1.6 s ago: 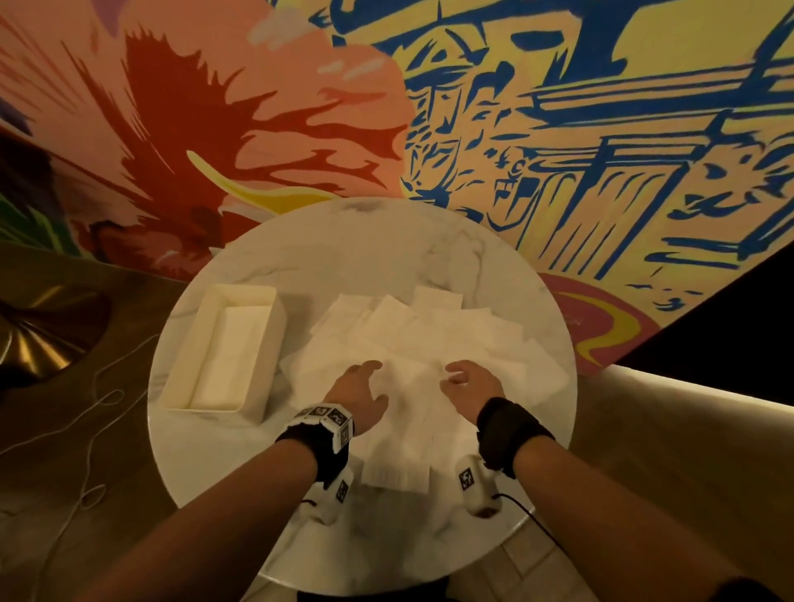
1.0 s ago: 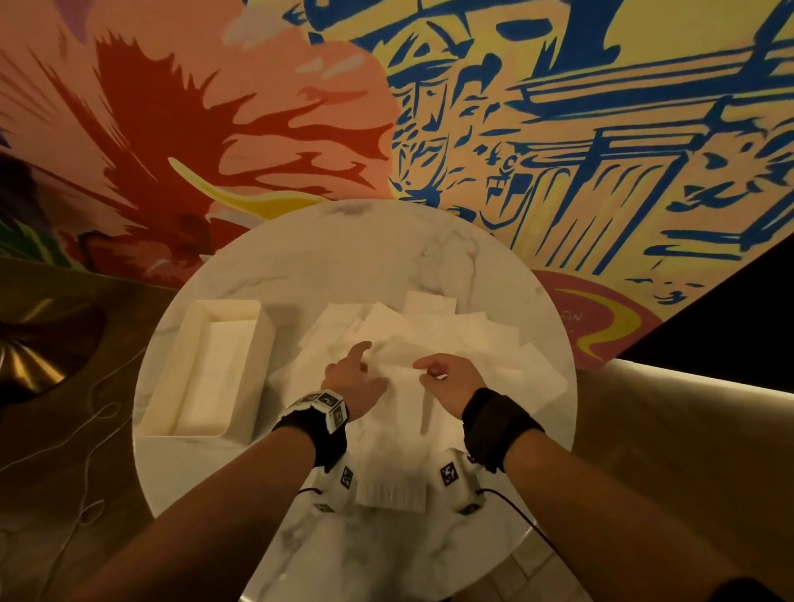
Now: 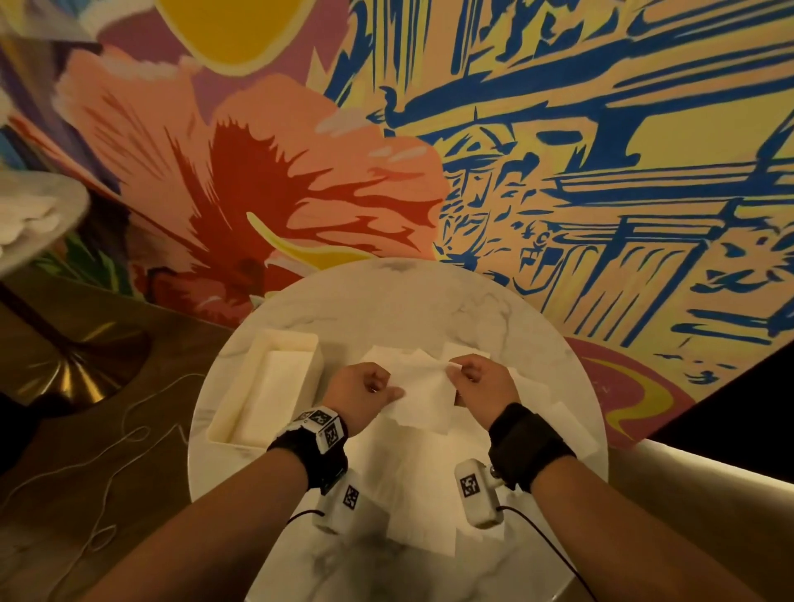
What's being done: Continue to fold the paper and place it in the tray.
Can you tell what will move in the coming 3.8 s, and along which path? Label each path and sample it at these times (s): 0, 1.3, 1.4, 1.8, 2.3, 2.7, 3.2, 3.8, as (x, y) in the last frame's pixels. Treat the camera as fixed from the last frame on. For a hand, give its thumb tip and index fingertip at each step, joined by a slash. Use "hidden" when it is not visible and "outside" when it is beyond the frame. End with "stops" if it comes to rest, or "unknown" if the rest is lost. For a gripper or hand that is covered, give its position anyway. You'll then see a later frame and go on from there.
white paper napkin: (422, 395) (340, 362) (328, 365) (279, 364) (276, 367) (278, 372) stops
left hand: (401, 390)/(387, 387) (324, 365)/(312, 367) (311, 368)/(298, 376) (262, 366)/(243, 381) (231, 375)/(224, 381) (231, 374)/(226, 382) (224, 364)/(222, 366) (327, 364)/(332, 359)
right hand: (448, 368)/(447, 367) (362, 379)/(366, 377) (346, 377)/(352, 369) (302, 337)/(301, 338) (302, 340)/(296, 342) (299, 345)/(294, 348) (301, 349)/(301, 342) (434, 358)/(430, 364)

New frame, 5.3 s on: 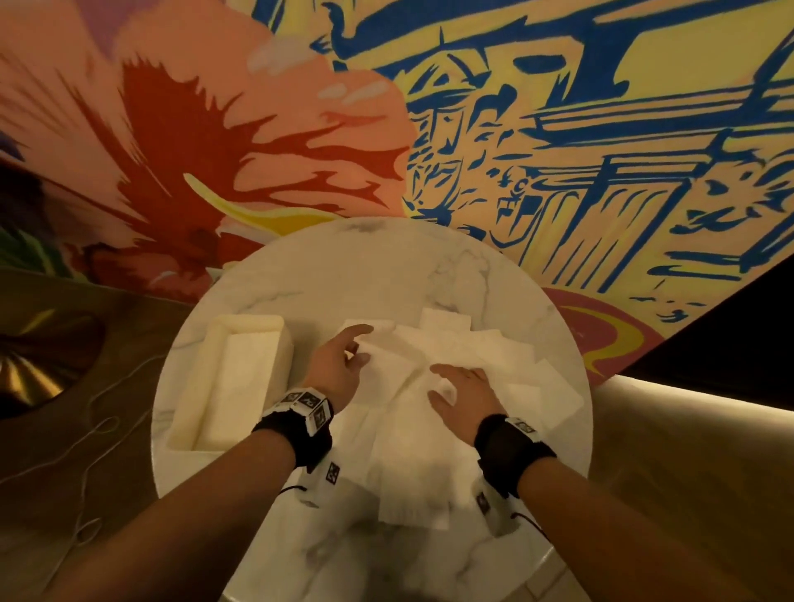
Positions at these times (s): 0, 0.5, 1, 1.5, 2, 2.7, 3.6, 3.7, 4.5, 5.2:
white paper napkin: (395, 372) (369, 372) (352, 374) (352, 364) (287, 351) (240, 351) (244, 366) stops
left hand: (362, 351)/(372, 329) (347, 358)/(343, 345) (352, 364)/(349, 362) (317, 341)/(306, 327) (267, 358)/(257, 343) (181, 399)/(181, 386) stops
right hand: (429, 391)/(430, 366) (390, 357)/(382, 350) (360, 362)/(357, 365) (373, 330)/(367, 330) (305, 354)/(313, 328) (259, 322)/(261, 321) (259, 338)/(262, 324) (263, 335)/(262, 326) (230, 358)/(235, 344) (230, 388)/(224, 370)

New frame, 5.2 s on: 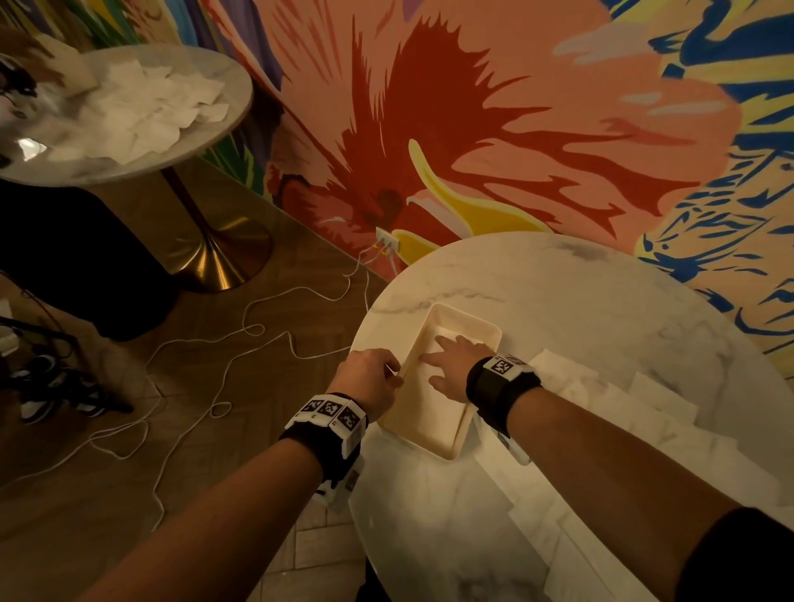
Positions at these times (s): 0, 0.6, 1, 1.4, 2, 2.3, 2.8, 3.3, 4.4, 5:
white paper napkin: hidden hidden hidden hidden hidden (660, 503) (661, 493) (674, 482) (627, 469) (575, 423)
left hand: (398, 374)/(399, 366) (398, 374)/(399, 365) (413, 358)/(410, 342) (526, 415)/(530, 406) (622, 501)/(615, 469) (645, 488)/(638, 445) (640, 463)/(643, 449) (667, 460)/(677, 439) (618, 421)/(616, 418) (554, 433)/(554, 428)
right hand: (429, 378)/(421, 354) (426, 379)/(411, 360) (519, 318)/(505, 310) (639, 427)/(630, 433) (665, 544)/(664, 516) (668, 555)/(663, 515) (696, 536)/(693, 508) (689, 488)/(695, 475) (664, 436)/(667, 444) (581, 450)/(609, 399)

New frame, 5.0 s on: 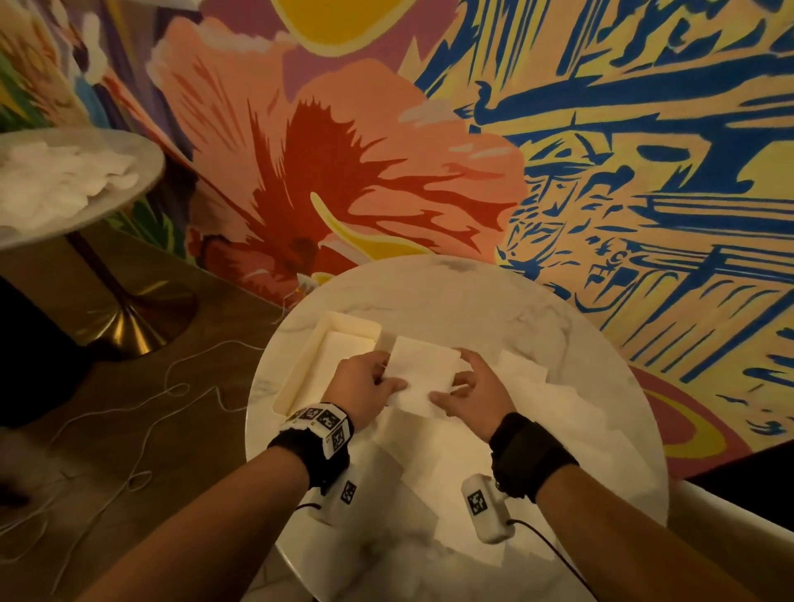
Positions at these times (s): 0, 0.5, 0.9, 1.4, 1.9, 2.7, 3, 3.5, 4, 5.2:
white paper napkin: (422, 374) (353, 371) (321, 376) (325, 391) stops
white paper napkin: hidden hidden hidden hidden hidden hidden (496, 460) (503, 452) (502, 429) (467, 378)
left hand: (405, 382)/(402, 377) (330, 375)/(325, 370) (277, 382)/(276, 374) (277, 392)/(282, 382) (284, 376)/(284, 357) (447, 431)/(450, 420) (479, 447)/(478, 427) (489, 431)/(496, 423) (485, 396)/(490, 401) (456, 389)/(447, 373)
right hand: (429, 393)/(448, 354) (375, 342)/(373, 343) (344, 353)/(342, 358) (344, 375)/(339, 384) (360, 340)/(358, 337) (521, 472)/(521, 457) (517, 484)/(519, 459) (527, 481)/(529, 451) (526, 421)/(526, 421) (464, 392)/(486, 356)

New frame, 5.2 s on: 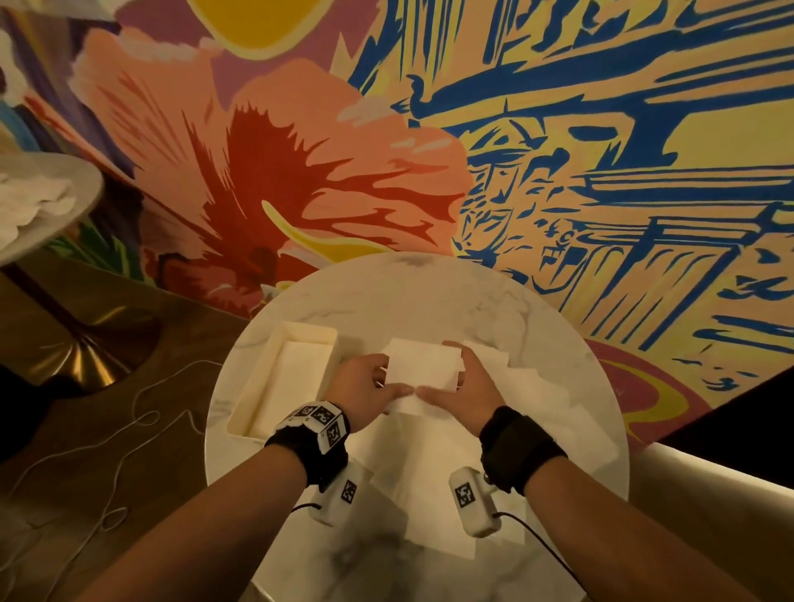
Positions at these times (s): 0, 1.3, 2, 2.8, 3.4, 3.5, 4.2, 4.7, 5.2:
white paper napkin: (422, 374) (300, 364) stops
white paper napkin: hidden hidden hidden hidden hidden hidden (444, 452) (466, 456) (465, 432)
left hand: (409, 387)/(401, 371) (243, 389)/(244, 371) (242, 390)/(245, 373) (241, 389)/(247, 373) (240, 373)/(243, 362) (245, 365)/(249, 355) (407, 437)/(410, 426) (451, 440)/(446, 420) (446, 406)/(454, 399)
right hand: (417, 389)/(437, 350) (316, 336)/(314, 338) (311, 348)/(307, 341) (279, 386)/(277, 367) (284, 342)/(287, 339) (306, 326)/(308, 330) (481, 447)/(481, 448) (486, 468)/(483, 456) (485, 424)/(484, 413)

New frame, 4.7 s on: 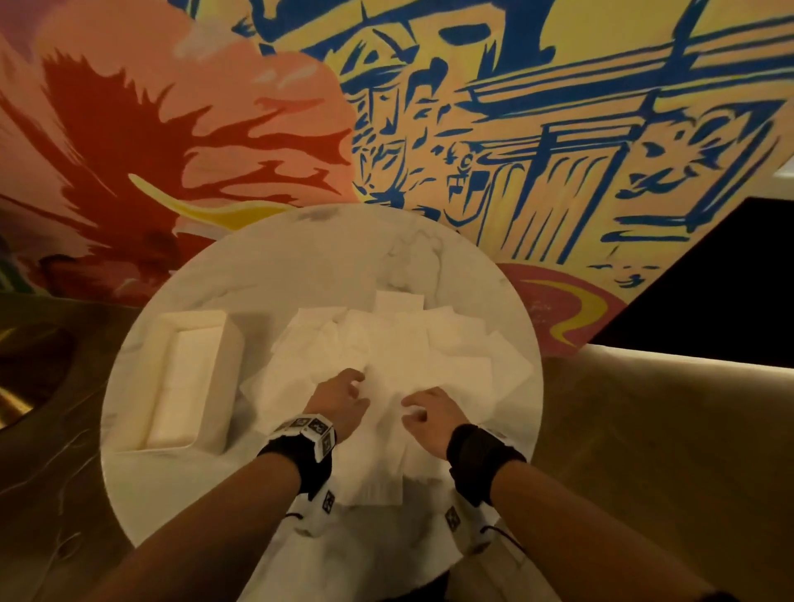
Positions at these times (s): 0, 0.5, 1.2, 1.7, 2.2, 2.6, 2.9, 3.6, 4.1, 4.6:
white paper napkin: (383, 410) (370, 390) (305, 381) (276, 352) (242, 368) (190, 347) (179, 348) (190, 359) stops
left hand: (368, 397)/(363, 378) (349, 367)/(356, 359) (288, 352)/(293, 352) (266, 358)/(258, 344) (229, 372)/(223, 361) (156, 383)/(152, 378) (123, 398)/(128, 379) (124, 399)/(128, 379) (144, 376)/(142, 358) (303, 392)/(307, 379)
right hand: (405, 416)/(404, 404) (392, 376)/(392, 365) (322, 348)/(320, 351) (281, 376)/(295, 333) (269, 346)/(270, 326) (220, 318)/(221, 318) (199, 314)/(206, 312) (199, 334)/(205, 315) (234, 297)/(241, 302) (399, 395)/(398, 390)

